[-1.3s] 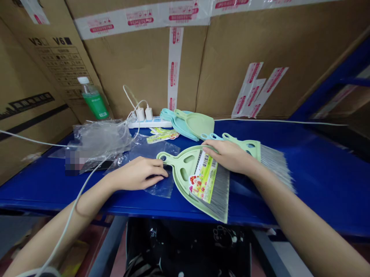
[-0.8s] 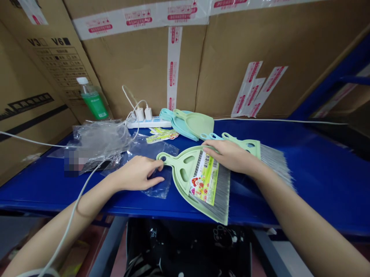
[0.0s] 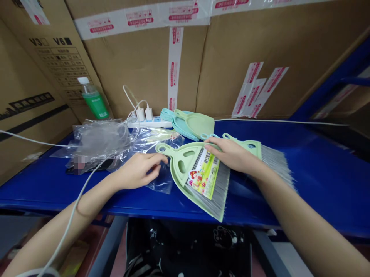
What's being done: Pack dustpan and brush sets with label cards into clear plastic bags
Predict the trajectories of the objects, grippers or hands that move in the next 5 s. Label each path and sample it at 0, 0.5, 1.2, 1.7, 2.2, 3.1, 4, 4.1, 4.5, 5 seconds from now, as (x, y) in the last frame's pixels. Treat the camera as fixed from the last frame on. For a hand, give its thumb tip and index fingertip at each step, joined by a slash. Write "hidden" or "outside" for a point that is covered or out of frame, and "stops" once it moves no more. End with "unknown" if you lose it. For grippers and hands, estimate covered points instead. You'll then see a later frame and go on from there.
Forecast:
green dustpan and brush set with label card: (198, 174) (195, 175) (191, 178) (191, 178) (192, 179) (193, 179) (191, 180) (188, 179) (181, 174) (179, 168)
clear plastic bag: (153, 152) (156, 156) (154, 166) (157, 168) (156, 170) (158, 171) (157, 172) (157, 172) (156, 170) (158, 169)
left hand: (158, 166)/(166, 165) (162, 170)/(171, 168) (137, 144)/(140, 138) (144, 150)/(152, 145) (149, 153)/(154, 147) (154, 156)/(156, 148) (154, 155)/(155, 150) (152, 154)/(155, 150) (145, 151)/(150, 148) (142, 154)/(147, 145)
right hand: (204, 145)/(203, 151) (202, 146)/(200, 153) (198, 150)/(198, 156) (198, 150)/(202, 152) (198, 150)/(204, 148) (202, 145)/(196, 148) (199, 147)/(195, 151) (199, 146)/(195, 151) (198, 144)/(190, 144) (191, 158)/(188, 146)

